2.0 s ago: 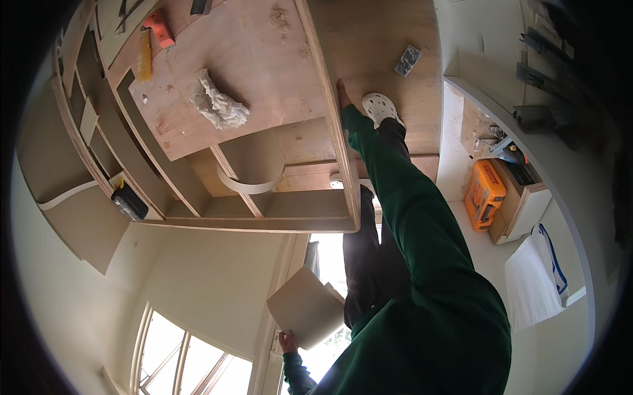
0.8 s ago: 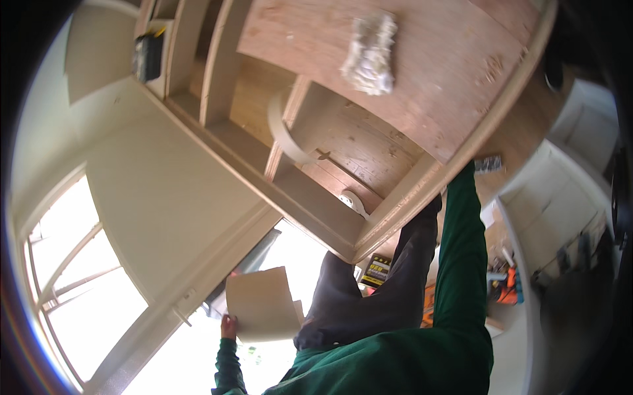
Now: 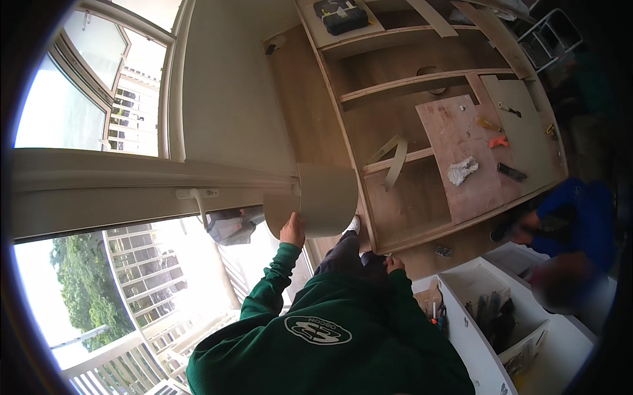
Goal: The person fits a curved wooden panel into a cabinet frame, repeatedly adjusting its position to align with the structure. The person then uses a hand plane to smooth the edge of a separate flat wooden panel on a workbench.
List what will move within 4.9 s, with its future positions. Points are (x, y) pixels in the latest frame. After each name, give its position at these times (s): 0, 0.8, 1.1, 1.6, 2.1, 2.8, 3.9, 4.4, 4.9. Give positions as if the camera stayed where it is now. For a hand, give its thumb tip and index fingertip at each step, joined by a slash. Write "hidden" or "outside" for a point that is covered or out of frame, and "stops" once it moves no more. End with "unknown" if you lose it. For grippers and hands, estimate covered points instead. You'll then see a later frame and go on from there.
flexible beige laminate panel: (316, 200) (339, 156) (328, 111) (288, 94) (260, 41) (255, 15) (280, 32) (292, 24) (281, 30)
left hand: (301, 220)/(297, 216) (281, 141)/(290, 142) (290, 87)/(297, 88) (277, 79)/(284, 92) (253, 30)/(252, 40) (243, 22)/(247, 27) (261, 28)/(264, 27) (272, 18)/(274, 17) (270, 13)/(273, 12)
right hand: (385, 261)/(389, 254) (383, 219)/(388, 210) (378, 159)/(391, 157) (295, 69)/(293, 62) (271, 30)/(266, 27) outside (301, 25)/(303, 23) (307, 38)/(309, 34) (301, 30)/(300, 25)

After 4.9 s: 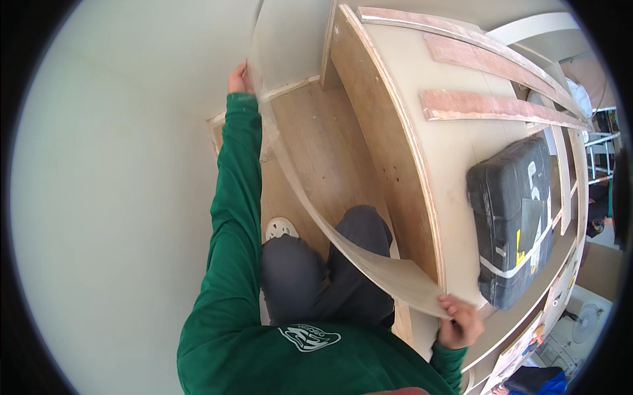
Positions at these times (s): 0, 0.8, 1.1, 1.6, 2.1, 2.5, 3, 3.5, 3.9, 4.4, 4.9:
flexible beige laminate panel: (326, 229) (279, 59) (262, 50) (240, 102) (243, 120) (290, 122) (347, 156) (363, 180) (346, 199) (373, 199) (394, 191)
left hand: (240, 57)/(251, 51) (175, 96)/(188, 74) (122, 68)/(147, 49) (68, 78)/(92, 57) (59, 82)/(76, 70) (63, 67)/(78, 55) (175, 46)/(187, 36) (240, 73)/(248, 64) (279, 89)/(287, 75) (319, 82)/(324, 74) (327, 77)/(334, 72)
right hand: (436, 307)/(446, 306) outside (398, 102)/(375, 84) (423, 172)/(396, 149) (399, 192)/(385, 142) (477, 263)/(460, 212) (444, 279)/(447, 259) (438, 301)/(437, 295) (424, 313)/(437, 317) (414, 306)/(424, 300) (428, 300)/(434, 289)

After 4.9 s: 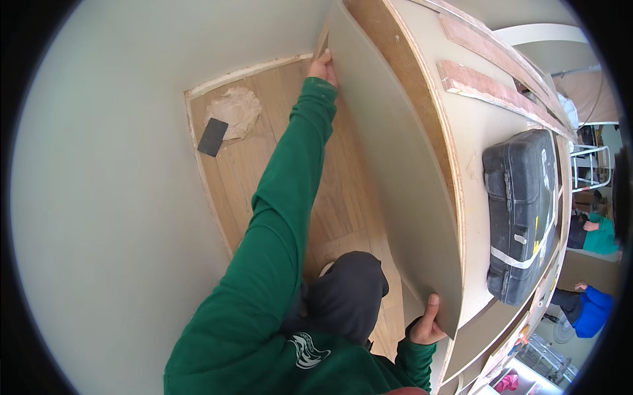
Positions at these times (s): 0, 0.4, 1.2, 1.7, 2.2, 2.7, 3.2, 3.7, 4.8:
flexible beige laminate panel: (398, 173) (413, 173) (400, 184) (409, 191) (395, 184) (394, 174) (407, 150) (408, 152) (418, 193)
left hand: (324, 50)/(332, 47) (339, 44)/(333, 40) (335, 31)/(334, 36) (329, 33)/(331, 38) (324, 26)/(334, 40) (332, 30)/(334, 44) (337, 39)/(339, 48) (337, 39)/(340, 50) outside
right hand: (437, 299)/(444, 287) (433, 298)/(455, 287) (424, 306)/(452, 314) (441, 300)/(462, 304) (441, 294)/(455, 301) (443, 298)/(471, 286) (442, 292)/(469, 280) (445, 287)/(469, 279) (440, 282)/(455, 296)

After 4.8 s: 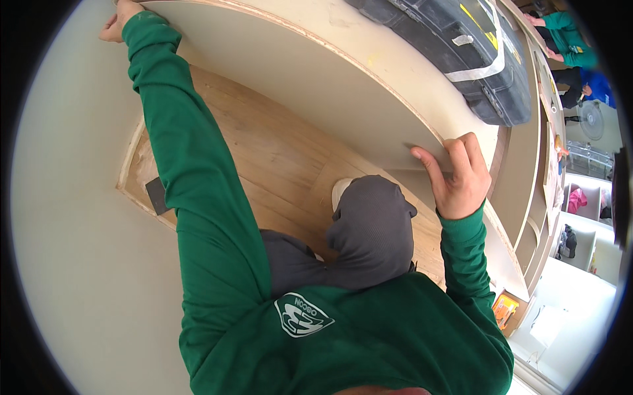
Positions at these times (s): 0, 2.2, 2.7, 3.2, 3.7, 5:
flexible beige laminate panel: (307, 89) (320, 105) (309, 90) (280, 69) (279, 67) (276, 60)
left hand: outside/(112, 16) (244, 19)/(210, 2) (267, 17)/outside outside/(152, 2) (149, 17)/(151, 28) (151, 37)/(160, 38)
right hand: (417, 153)/(446, 156) (407, 146)/(449, 151) (398, 139)/(419, 99) (399, 135)/(422, 101) (398, 135)/(420, 101) (395, 142)/(414, 95)

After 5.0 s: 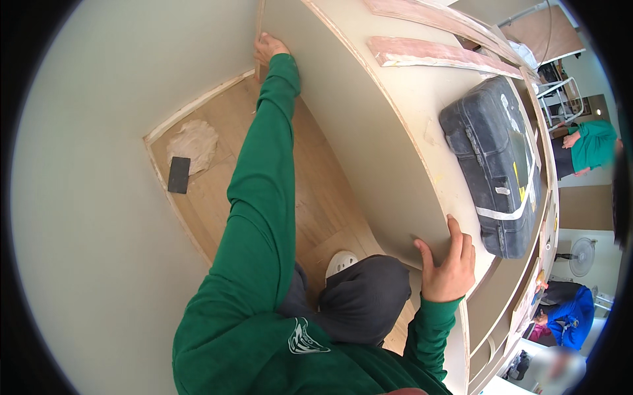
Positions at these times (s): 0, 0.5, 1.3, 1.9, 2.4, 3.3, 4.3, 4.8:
flexible beige laminate panel: (361, 133) (325, 154) (218, 237) (165, 251) (284, 143) (375, 141) (341, 173) (356, 144)
left hand: (263, 33)/(266, 38) (242, 55)/(252, 56) (211, 283)/(189, 190) unknown
right hand: (420, 244)/(451, 216) (413, 262)/(425, 240) (301, 239)/(279, 230) (299, 238)/(293, 193) (434, 295)/(463, 277) (461, 277)/(480, 253) (430, 251)/(451, 248) (436, 254)/(452, 243)

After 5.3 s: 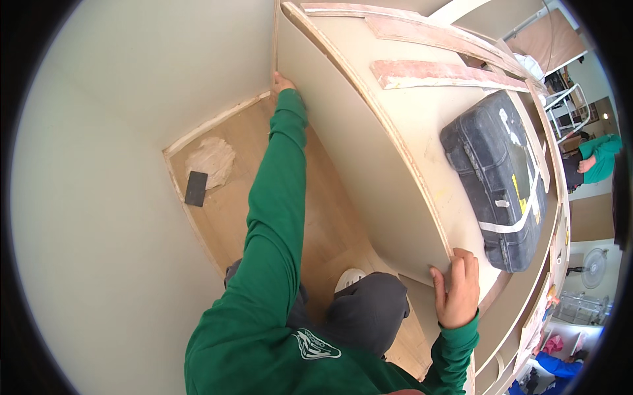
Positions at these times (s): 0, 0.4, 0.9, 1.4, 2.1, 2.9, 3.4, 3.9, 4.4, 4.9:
flexible beige laminate panel: (364, 158) (364, 154) (369, 153) (362, 145) (367, 149) (365, 172) (332, 206) (261, 168) (272, 200) (256, 231)
left hand: (269, 70)/(278, 85) (273, 74)/(281, 80) (291, 27)/(274, 28) (304, 17)/(277, 20) (306, 15)/(277, 20) (291, 20)/(283, 13) (275, 18)/(293, 22) (247, 53)/(250, 44) (280, 134)/(273, 136) (224, 147)/(242, 140)
right hand: (437, 272)/(451, 261) (436, 274)/(450, 262) (440, 273)/(457, 241) (441, 276)/(453, 240) (444, 271)/(454, 239) (432, 279)/(455, 272) (419, 294)/(426, 292) (384, 295)/(385, 293) (355, 297)/(354, 291) (374, 299)/(375, 296)

